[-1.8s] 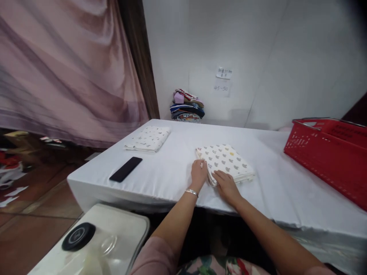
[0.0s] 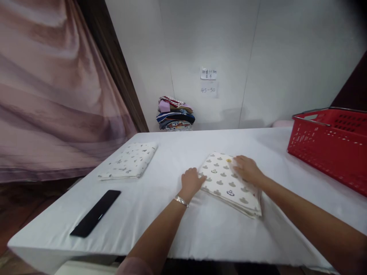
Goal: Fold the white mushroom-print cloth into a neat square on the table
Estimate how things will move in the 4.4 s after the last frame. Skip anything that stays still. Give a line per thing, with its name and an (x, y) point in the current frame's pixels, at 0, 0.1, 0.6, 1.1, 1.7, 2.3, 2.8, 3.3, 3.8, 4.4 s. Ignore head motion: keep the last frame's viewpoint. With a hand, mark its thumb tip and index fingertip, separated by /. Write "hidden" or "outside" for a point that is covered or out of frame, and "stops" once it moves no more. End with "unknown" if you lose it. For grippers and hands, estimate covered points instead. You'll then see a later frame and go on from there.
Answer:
left hand: (206, 175)/(200, 171) (209, 174)/(206, 165) (216, 175)/(212, 167) (219, 195)/(209, 183) (216, 197)/(209, 186) (224, 215)/(219, 196) (214, 212)/(217, 198) (207, 211)/(215, 200) (204, 211)/(213, 199) (213, 211)/(218, 199)
right hand: (236, 167)/(234, 159) (226, 176)/(224, 167) (218, 190)/(217, 178) (236, 213)/(224, 199) (226, 230)/(219, 210) (283, 211)/(277, 207) (274, 208)/(275, 212) (271, 206)/(275, 213) (269, 204)/(274, 212) (269, 208)/(271, 215)

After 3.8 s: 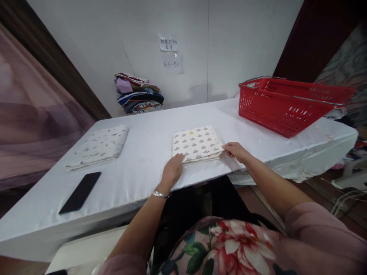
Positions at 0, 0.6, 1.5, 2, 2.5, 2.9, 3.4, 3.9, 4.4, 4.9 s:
left hand: (180, 165)/(186, 156) (186, 163)/(189, 154) (190, 162)/(192, 154) (197, 161)/(201, 159) (201, 159)/(201, 161) (201, 160)/(202, 160) (199, 160)/(200, 160) stops
right hand: (222, 148)/(225, 152) (223, 152)/(224, 155) (213, 154)/(209, 153) (213, 153)/(209, 151) (213, 153)/(209, 151) (213, 154)/(208, 152) (213, 154)/(209, 152) (218, 154)/(210, 152) (220, 157)/(210, 152) (200, 142)/(201, 135)

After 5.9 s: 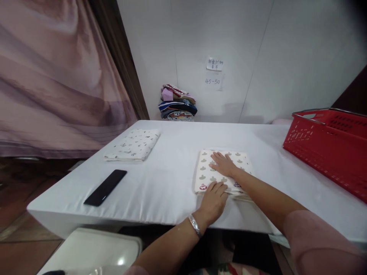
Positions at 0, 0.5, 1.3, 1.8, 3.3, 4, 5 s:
white mushroom-print cloth: (225, 171) (225, 171) (225, 171) (227, 173) (216, 170) stops
left hand: (225, 197)/(227, 198) (225, 198)/(227, 198) (221, 198)/(225, 192) (203, 181)/(198, 177) (193, 180)/(191, 178) (205, 187)/(206, 190) (195, 173)/(196, 182)
right hand: (210, 166)/(210, 157) (206, 163)/(207, 154) (233, 175)/(231, 168) (252, 182)/(252, 173) (214, 190)/(211, 186) (214, 193)/(210, 189) (214, 193)/(208, 188)

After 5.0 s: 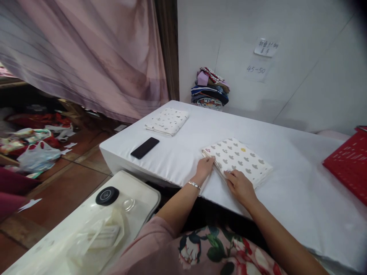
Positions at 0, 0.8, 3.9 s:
left hand: (215, 157)/(213, 165) (211, 155)/(211, 159) (228, 137)/(223, 133)

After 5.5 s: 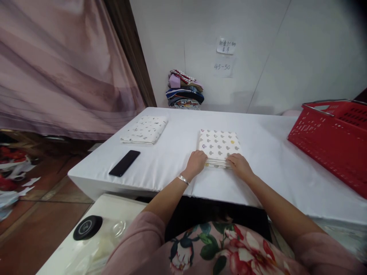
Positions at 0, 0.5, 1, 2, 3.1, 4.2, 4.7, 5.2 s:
left hand: (206, 158)/(207, 161) (208, 164)/(209, 161) (215, 152)/(213, 148) (214, 145)/(207, 139) (211, 138)/(204, 133) stops
right hand: (228, 160)/(225, 162) (227, 163)/(223, 162) (226, 164)/(222, 164) (223, 152)/(225, 147) (222, 142)/(226, 137) (212, 135)/(214, 132) (223, 137)/(226, 133) (223, 146)/(225, 140)

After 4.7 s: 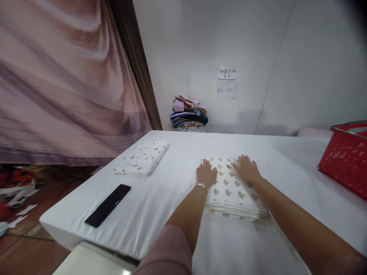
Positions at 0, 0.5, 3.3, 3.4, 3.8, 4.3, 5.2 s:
white mushroom-print cloth: (232, 186) (232, 186) (250, 212) (263, 216) (223, 205) (225, 203) (236, 201)
left hand: (215, 168)/(209, 161) (215, 168)/(209, 161) (230, 227)/(240, 212) (233, 216)/(237, 200) (200, 185)/(199, 185) (204, 191)/(198, 183) (202, 204)/(200, 201)
right hand: (232, 167)/(236, 161) (234, 179)/(236, 170) (269, 191)/(261, 189) unknown

